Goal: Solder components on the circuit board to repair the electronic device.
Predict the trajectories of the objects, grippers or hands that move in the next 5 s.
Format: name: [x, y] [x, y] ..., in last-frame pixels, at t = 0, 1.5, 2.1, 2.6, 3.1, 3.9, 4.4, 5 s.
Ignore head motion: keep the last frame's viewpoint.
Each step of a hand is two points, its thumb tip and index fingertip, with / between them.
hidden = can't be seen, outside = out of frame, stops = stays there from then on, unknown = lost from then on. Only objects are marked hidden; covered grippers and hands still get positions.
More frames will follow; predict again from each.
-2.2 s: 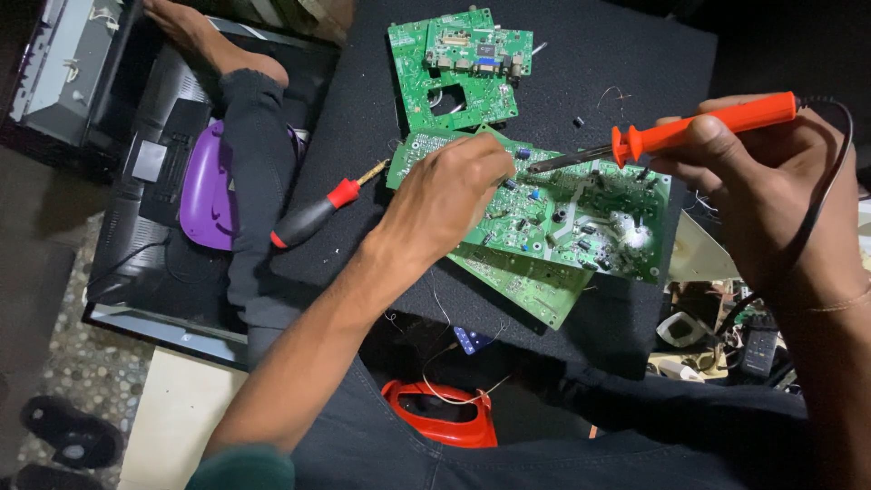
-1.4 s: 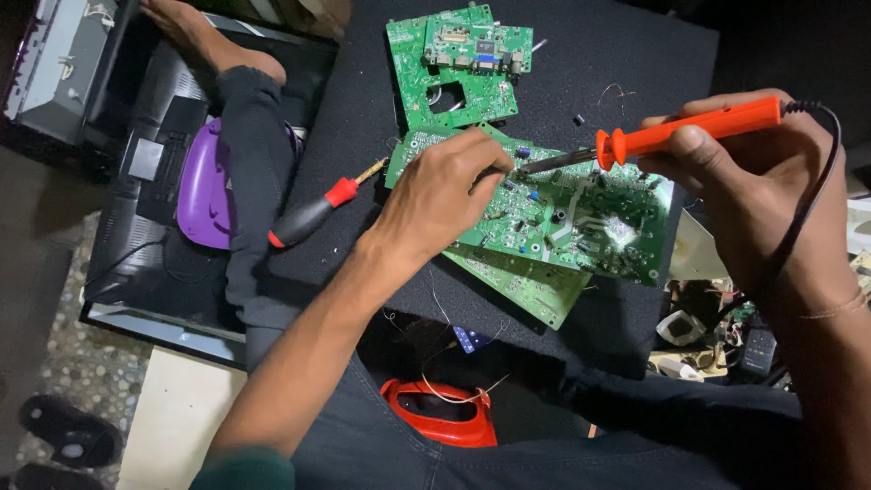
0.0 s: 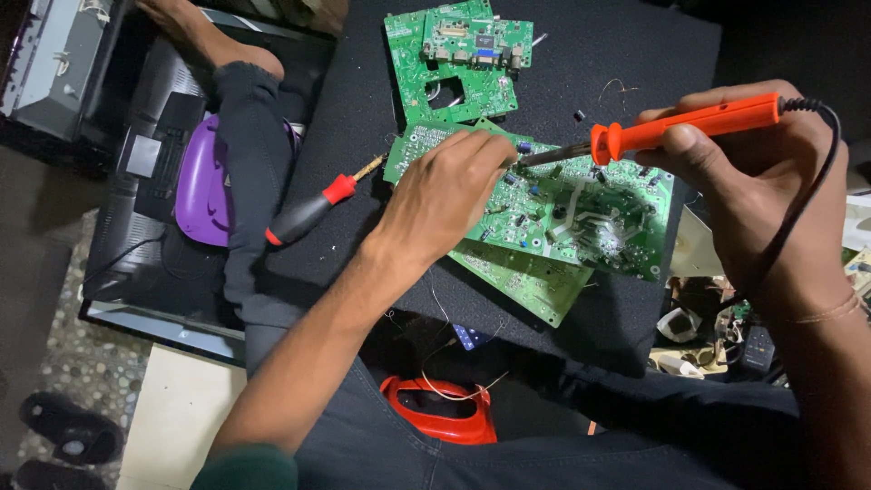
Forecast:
orange soldering iron: [651, 135] [654, 132] [653, 135] [656, 133] [670, 127] [700, 140] [701, 139] [674, 125]
left hand: [495, 171]/[506, 161] [499, 172]/[506, 158] [499, 172]/[508, 156] [502, 173]/[508, 157] [438, 177]/[444, 171] [445, 257]/[435, 251] [480, 243]/[472, 245] [496, 229]/[492, 235]
right hand: [666, 126]/[673, 117] [676, 126]/[688, 112] [669, 126]/[673, 115] [678, 124]/[687, 112] [688, 113]/[702, 103] [726, 129]/[732, 114] [726, 129]/[717, 115] [704, 115]/[702, 108]

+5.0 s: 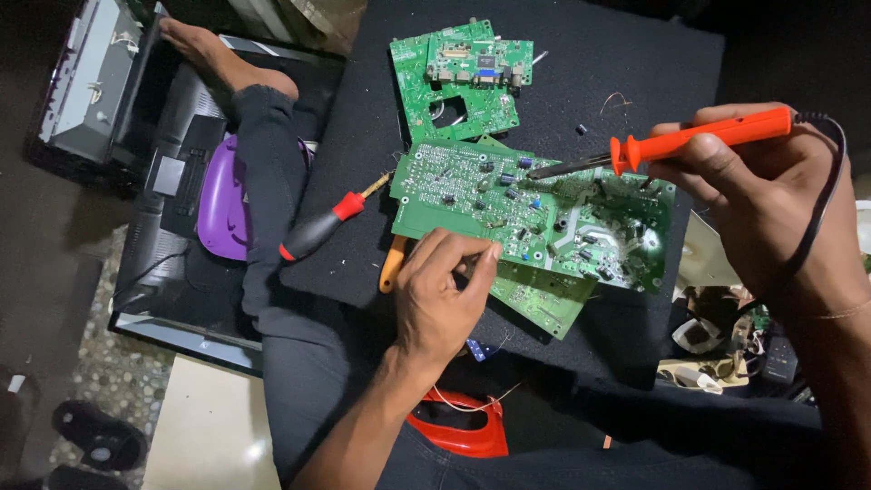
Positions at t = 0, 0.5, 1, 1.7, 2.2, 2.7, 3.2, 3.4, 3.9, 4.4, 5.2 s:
orange soldering iron: [664, 146] [654, 147] [649, 147] [644, 148] [641, 148] stops
right hand: [691, 136]/[691, 128] [680, 137]/[679, 130] [673, 138]/[674, 130] [666, 137]/[668, 130] [664, 142]/[664, 129] [665, 142]/[665, 129] [659, 140]/[660, 130] [659, 141]/[660, 130] [663, 144]/[668, 123] [661, 143]/[665, 128] [657, 144]/[658, 131]

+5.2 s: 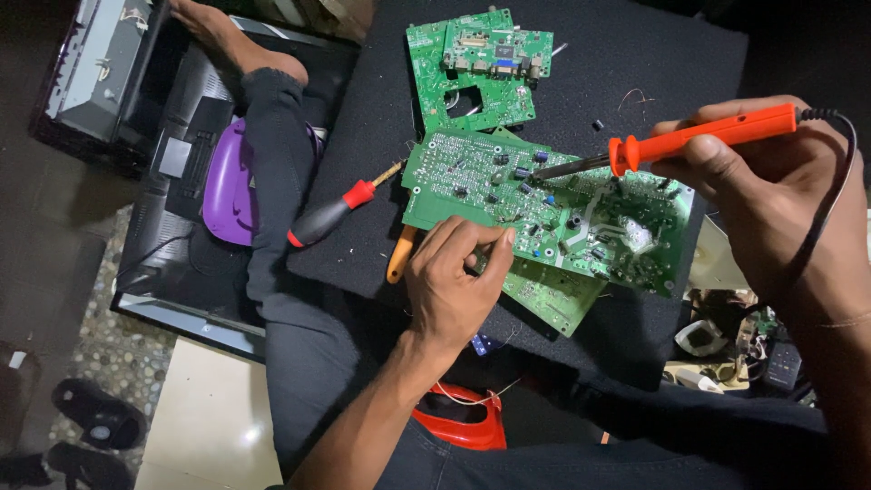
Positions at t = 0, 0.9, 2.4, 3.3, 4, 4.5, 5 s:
left hand: [508, 231]/[501, 246] [508, 230]/[503, 245] [512, 229]/[506, 246] [513, 223]/[504, 244] [509, 223]/[500, 239] [495, 183]/[502, 147] [515, 181]/[507, 174]

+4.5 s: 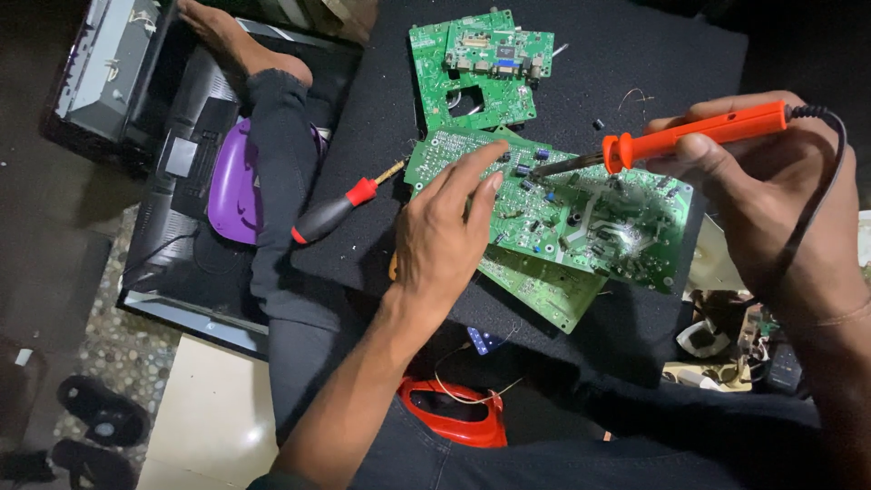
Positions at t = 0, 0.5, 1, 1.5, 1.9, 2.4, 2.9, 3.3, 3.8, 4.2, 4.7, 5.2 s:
orange soldering iron: [659, 143] [660, 142] [658, 142] [657, 141] [665, 139] [658, 142] [657, 144] [654, 146] [649, 150] [647, 153] stops
left hand: [495, 180]/[502, 145] [515, 179]/[508, 172] stops
right hand: [676, 132]/[674, 117] [678, 136]/[690, 116] [680, 136]/[690, 118] [676, 135]/[688, 122] [689, 132]/[700, 114] [680, 133]/[687, 119] [680, 137]/[688, 119] [673, 141]/[688, 121] [665, 148]/[683, 124] [658, 150]/[674, 127] [664, 152]/[678, 123] [658, 156]/[675, 131]

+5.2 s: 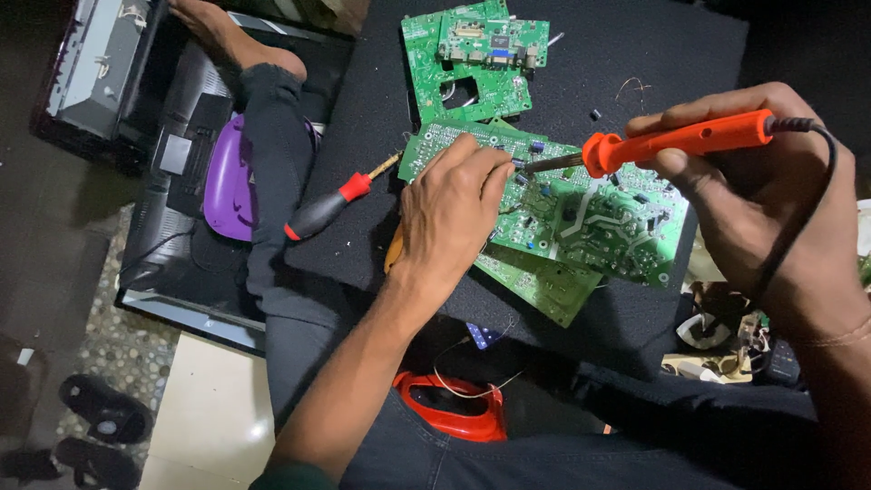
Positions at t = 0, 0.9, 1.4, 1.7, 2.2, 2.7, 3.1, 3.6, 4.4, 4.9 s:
right hand: [653, 148]/[671, 122] [653, 143]/[666, 119] [649, 148]/[670, 122] [654, 150]/[677, 123] [657, 145]/[680, 118] [649, 157]/[672, 130] [652, 165]/[676, 134] [655, 156]/[683, 126] [652, 151]/[678, 118] [658, 143]/[687, 114]

